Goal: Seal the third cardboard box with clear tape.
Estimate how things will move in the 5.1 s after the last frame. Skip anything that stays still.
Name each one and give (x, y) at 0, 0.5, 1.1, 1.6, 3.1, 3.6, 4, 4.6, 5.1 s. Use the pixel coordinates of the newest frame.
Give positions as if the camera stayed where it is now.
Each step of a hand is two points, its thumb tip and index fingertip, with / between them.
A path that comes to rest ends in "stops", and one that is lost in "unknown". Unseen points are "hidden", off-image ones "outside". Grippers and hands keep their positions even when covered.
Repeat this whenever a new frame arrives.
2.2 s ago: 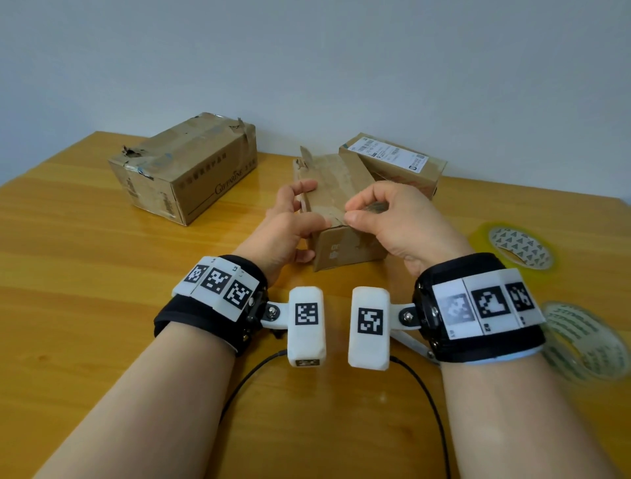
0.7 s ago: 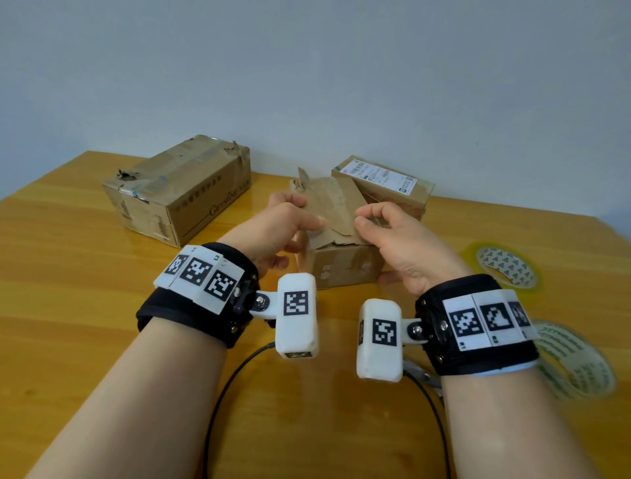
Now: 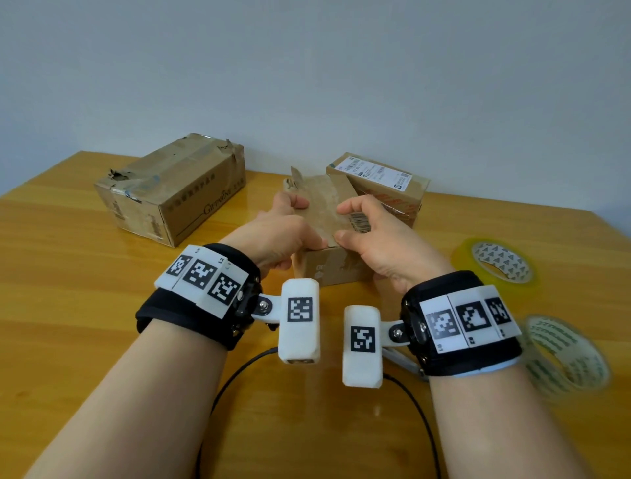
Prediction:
small cardboard box with barcode: (327, 227) (329, 229) (332, 229) (331, 229) (343, 232) stops
clear tape roll with green print: (564, 357) (564, 357) (564, 357) (564, 357) (573, 371) (523, 259) (429, 224) (452, 218) (412, 179)
left hand: (330, 243)/(313, 204) (317, 246)/(310, 207) (311, 233)/(314, 201) (317, 244)/(319, 204) (395, 232)/(411, 216) (398, 197)/(417, 181) (375, 204)/(395, 185) (403, 227)/(413, 178) (380, 221)/(373, 175)
right hand: (333, 227)/(337, 206) (329, 235)/(331, 220) (331, 228)/(337, 217) (330, 231)/(335, 218) (512, 315)/(523, 310) (497, 254)/(512, 218) (415, 213)/(423, 182) (451, 181)/(451, 156) (397, 225)/(412, 164)

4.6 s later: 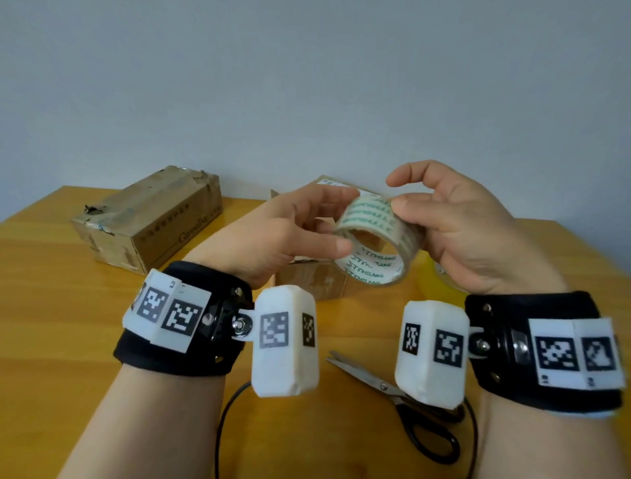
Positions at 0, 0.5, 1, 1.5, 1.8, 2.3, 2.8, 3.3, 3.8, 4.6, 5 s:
clear tape roll with green print: (378, 240) (345, 206) (364, 224) (357, 217) (353, 193) (344, 181) (333, 200) (326, 210) (317, 216) (318, 221) (319, 221)
left hand: (346, 249)/(358, 203) (331, 243)/(326, 201) (328, 213)/(333, 203) (315, 197)/(319, 200) (303, 190)/(306, 188) (295, 174)/(281, 168) (261, 219)/(253, 213) (243, 243)/(236, 228) (248, 248)/(234, 239) (255, 258)/(245, 250) (252, 254)/(242, 245)
right hand: (390, 205)/(386, 183) (343, 247)/(355, 191) (372, 245)/(351, 203) (371, 237)/(353, 189) (383, 208)/(365, 163) (359, 179)/(371, 148) (356, 206)/(361, 172) (348, 215)/(346, 189) (338, 208)/(340, 188) (336, 209)/(338, 196) (337, 210)/(338, 198)

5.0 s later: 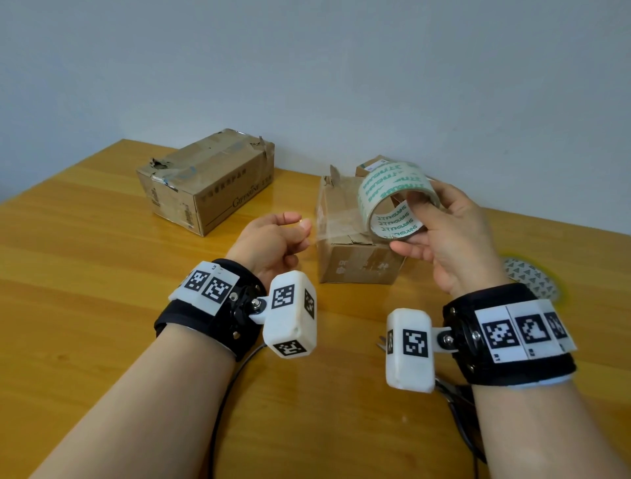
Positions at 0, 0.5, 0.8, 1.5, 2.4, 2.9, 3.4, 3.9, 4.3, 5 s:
small cardboard box with barcode: (355, 233) (355, 233) (355, 233) (360, 235) (359, 232) (339, 227) (344, 219) (353, 218) (356, 218) (365, 214)
clear tape roll with green print: (397, 201) (396, 202) (397, 201) (402, 204) (408, 213) (376, 207) (402, 224) (415, 245) (412, 266) (395, 274)
left hand: (310, 227)/(300, 217) (324, 236)/(314, 231) (319, 247)/(314, 233) (362, 265)/(358, 184) (360, 258)/(375, 203) (310, 228)/(336, 180) (309, 227)/(337, 184) (309, 230)/(340, 186) (305, 236)/(359, 190) (365, 238)/(369, 204)
right hand: (410, 192)/(412, 180) (409, 192)/(409, 183) (410, 193)/(407, 186) (423, 195)/(421, 185) (414, 222)/(428, 199) (388, 235)/(387, 206) (425, 200)/(413, 221) (432, 206)/(413, 233) (431, 240)/(410, 255) (399, 236)/(400, 262)

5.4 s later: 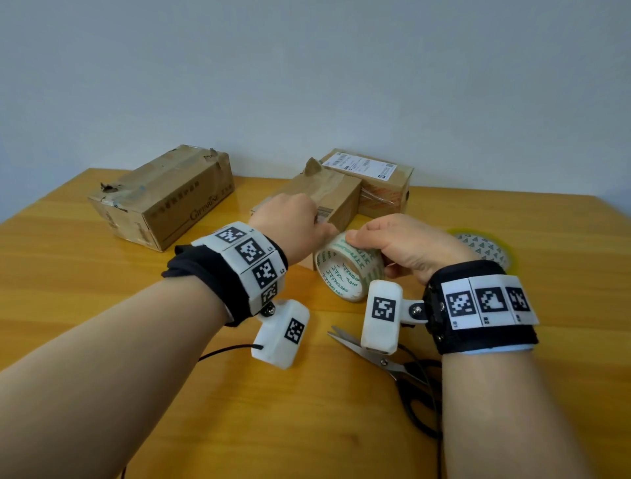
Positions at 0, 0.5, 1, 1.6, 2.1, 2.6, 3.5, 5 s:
small cardboard box with barcode: (314, 209) (322, 210) (328, 213) (322, 210) (377, 232) (379, 235) (377, 230) (377, 230)
clear tape roll with green print: (347, 267) (340, 266) (340, 266) (340, 263) (339, 278) (343, 285) (346, 289) (337, 294)
black-handled scissors: (396, 368) (396, 368) (396, 368) (432, 342) (332, 189) (334, 205) (404, 238) (394, 261)
left hand: (333, 222)/(306, 236) (320, 229)/(314, 219) (317, 235)/(304, 189) (339, 232)/(302, 242) (335, 255)/(329, 240) (337, 266)/(336, 274) (336, 269)/(346, 273) (340, 276)/(338, 277)
right hand: (342, 232)/(348, 252) (372, 215)/(371, 231) (432, 362)/(428, 352) (456, 362)/(436, 338) (340, 207)/(327, 189) (338, 231)/(332, 204) (392, 258)/(391, 236) (398, 280)/(391, 268)

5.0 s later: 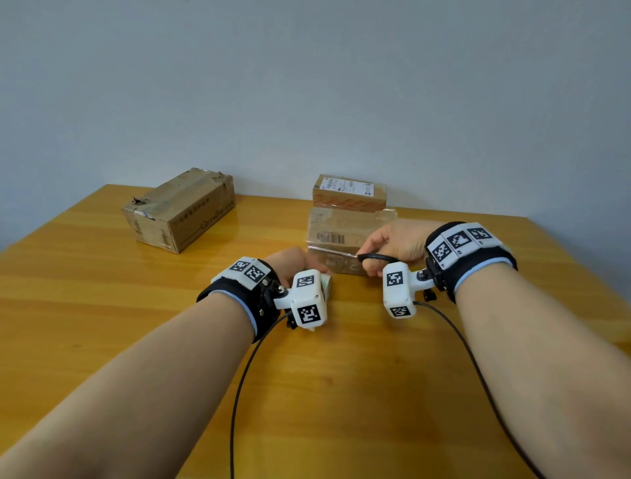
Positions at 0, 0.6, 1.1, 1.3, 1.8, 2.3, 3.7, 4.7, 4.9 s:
clear tape roll with green print: (319, 286) (295, 296) (289, 285) (284, 278) (288, 274) (288, 262) (294, 264) (358, 297) (393, 287)
black-handled scissors: (359, 257) (356, 291) (344, 300) stops
left hand: (321, 269)/(320, 272) (299, 268)/(305, 279) (305, 254)/(306, 254) (301, 252)/(301, 253) (309, 254)/(306, 255) (308, 242)/(304, 242) (310, 247)/(308, 251) (341, 251)/(359, 242) (360, 252)/(377, 237)
right hand: (362, 272)/(359, 264) (363, 309)/(359, 284) (337, 245)/(336, 244) (315, 240)/(313, 232) (316, 245)/(313, 239) (310, 239)/(313, 239) (317, 245)/(317, 241) (347, 258)/(340, 247) (369, 252)/(368, 248)

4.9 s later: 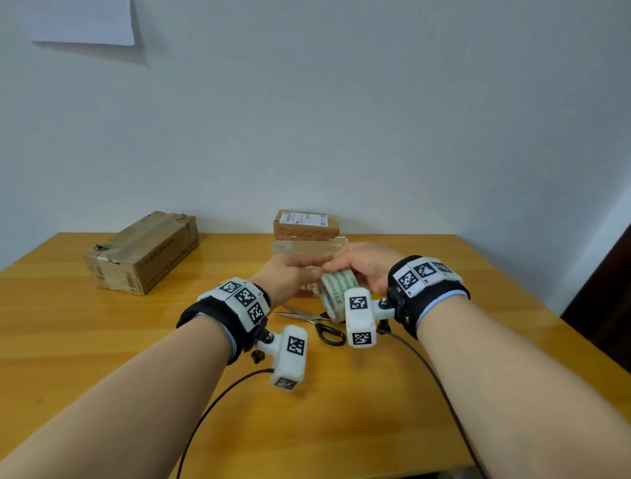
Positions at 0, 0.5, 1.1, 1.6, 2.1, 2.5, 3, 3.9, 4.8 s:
small cardboard box with barcode: (310, 257) (315, 266) (269, 273) (255, 289) (247, 289) (247, 288) (259, 282) stops
clear tape roll with green print: (338, 293) (387, 309) (381, 302) stops
left hand: (318, 275)/(331, 261) (316, 279)/(333, 246) (241, 276)/(272, 267) (276, 278)/(272, 274) (268, 305)/(276, 277) (269, 296)/(281, 287) (260, 300)/(276, 292) (260, 302)/(266, 262) (271, 294)/(269, 288)
right hand: (325, 274)/(324, 270) (370, 305)/(375, 296) (343, 259)/(352, 273) (279, 278)/(289, 286) (282, 289)/(284, 293) (280, 283)/(286, 292) (274, 282)/(283, 295) (266, 289)/(280, 296) (272, 279)/(278, 307)

